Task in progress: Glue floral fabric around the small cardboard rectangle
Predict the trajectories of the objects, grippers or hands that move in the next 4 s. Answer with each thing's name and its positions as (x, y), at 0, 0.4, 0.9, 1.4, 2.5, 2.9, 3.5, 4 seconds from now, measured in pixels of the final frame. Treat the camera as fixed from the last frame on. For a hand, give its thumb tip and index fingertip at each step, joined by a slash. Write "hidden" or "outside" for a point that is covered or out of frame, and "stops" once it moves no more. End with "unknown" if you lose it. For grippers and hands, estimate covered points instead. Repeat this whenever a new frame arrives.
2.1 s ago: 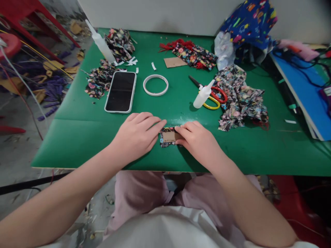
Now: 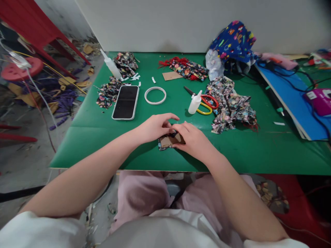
cardboard rectangle covered in floral fabric: (172, 140) (170, 128) (177, 129) (176, 125) (163, 138) (165, 137) (172, 137) (169, 136)
left hand: (173, 130)/(180, 121) (166, 125)/(164, 111) (172, 126)/(166, 117) (169, 124)/(163, 117) (148, 141)/(160, 133) (152, 140)/(161, 132) (162, 137)/(172, 129) (180, 151)/(180, 141)
right hand: (174, 146)/(170, 130) (187, 129)/(190, 119) (183, 126)/(180, 126) (179, 129)/(179, 128) (175, 140)/(173, 141) (174, 137)/(172, 136) (182, 128)/(182, 130) (183, 130)/(184, 132)

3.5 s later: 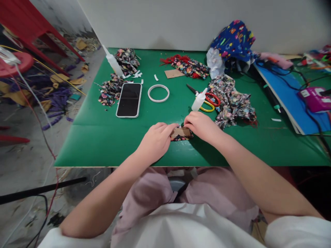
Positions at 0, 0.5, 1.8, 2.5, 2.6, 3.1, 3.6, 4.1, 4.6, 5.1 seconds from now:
cardboard rectangle covered in floral fabric: (177, 134) (175, 132) (175, 134) (177, 134) (177, 134) (172, 135) stops
left hand: (169, 133)/(177, 126) (187, 147)/(186, 137) (176, 125)/(175, 127) (175, 133)/(174, 133) (175, 134)/(174, 133) (163, 128)/(165, 122) (163, 130)/(163, 131) (161, 138)/(164, 135) (157, 142)/(162, 135) (158, 146)/(158, 142)
right hand: (186, 124)/(186, 127) (188, 127)/(188, 129) (188, 134)/(186, 129) (186, 135)/(180, 131) (186, 135)/(179, 131) (185, 135)/(178, 130) (184, 136)/(176, 127) (183, 137)/(176, 130) (183, 136)/(175, 130) (178, 141)/(176, 129)

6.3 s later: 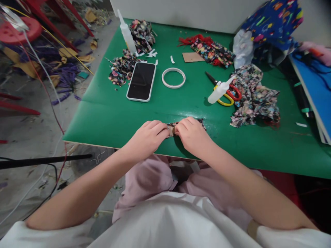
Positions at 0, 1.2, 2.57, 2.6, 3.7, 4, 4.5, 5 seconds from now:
cardboard rectangle covered in floral fabric: (173, 129) (177, 127) (181, 127) stops
left hand: (167, 138)/(168, 135) (171, 139)/(168, 132) (164, 138)/(166, 134) (166, 143)/(170, 138) (183, 159)/(180, 143) (183, 154)/(182, 136) (182, 148)/(182, 134) (184, 151)/(185, 134)
right hand: (178, 131)/(177, 132) (176, 129)/(176, 130) (176, 128)/(176, 130) (176, 128)/(176, 130) (187, 126)/(180, 126) (186, 139)/(179, 134) (189, 132)/(186, 127) (186, 129)/(186, 130)

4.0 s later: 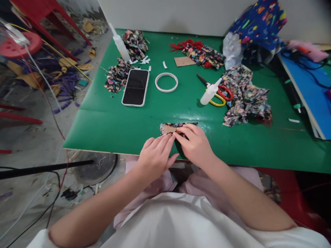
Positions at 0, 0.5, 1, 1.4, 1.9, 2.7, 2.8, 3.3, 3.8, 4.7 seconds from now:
left hand: (178, 155)/(176, 138) (177, 149)/(176, 136) (179, 152)/(179, 136) (179, 149)/(179, 135) (182, 145)/(180, 135) (185, 148)/(185, 135) (185, 148)/(185, 135) (184, 147)/(184, 134) (183, 145)/(184, 134) (173, 136)/(175, 124)
right hand: (180, 140)/(173, 136) (183, 134)/(179, 129) (180, 131)/(181, 132) (191, 124)/(189, 121) (188, 131)/(188, 132) (200, 124)/(197, 123) (198, 131)/(194, 127) (193, 143)/(191, 130) (190, 140)/(189, 125) (187, 135)/(184, 124)

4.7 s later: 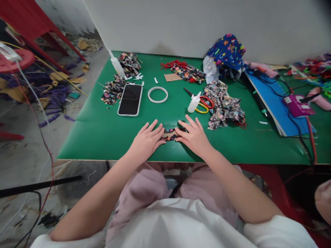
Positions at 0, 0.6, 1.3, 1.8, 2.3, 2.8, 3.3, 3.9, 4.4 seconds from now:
cardboard rectangle covered in floral fabric: (170, 135) (170, 134) (161, 116) (167, 114) (169, 113) (171, 112) stops
left hand: (165, 141)/(166, 130) (165, 139)/(164, 134) (151, 111)/(150, 106) (170, 135)/(163, 115) (167, 116)/(166, 112) (169, 101)/(171, 98) (175, 103)/(171, 104) (175, 103)/(174, 103) (174, 109)/(173, 110)
right hand: (177, 140)/(174, 130) (177, 136)/(175, 130) (171, 113)/(170, 107) (170, 126)/(169, 110) (179, 114)/(178, 112) (193, 108)/(193, 111) (199, 108)/(198, 111) (203, 109)/(202, 114) (197, 112)/(199, 120)

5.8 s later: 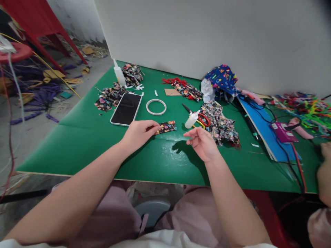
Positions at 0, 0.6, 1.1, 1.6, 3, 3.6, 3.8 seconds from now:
left hand: (160, 127)/(159, 130) (164, 130)/(162, 132) (164, 131)/(162, 133) (164, 131)/(162, 133) (160, 127)/(162, 123) (160, 132)/(164, 122) (160, 133)/(164, 124)
right hand: (197, 128)/(191, 133) (205, 127)/(201, 139) (209, 130)/(202, 138) (196, 132)/(193, 134) (193, 128)/(195, 138) (189, 137)/(189, 133) (189, 137)/(188, 132)

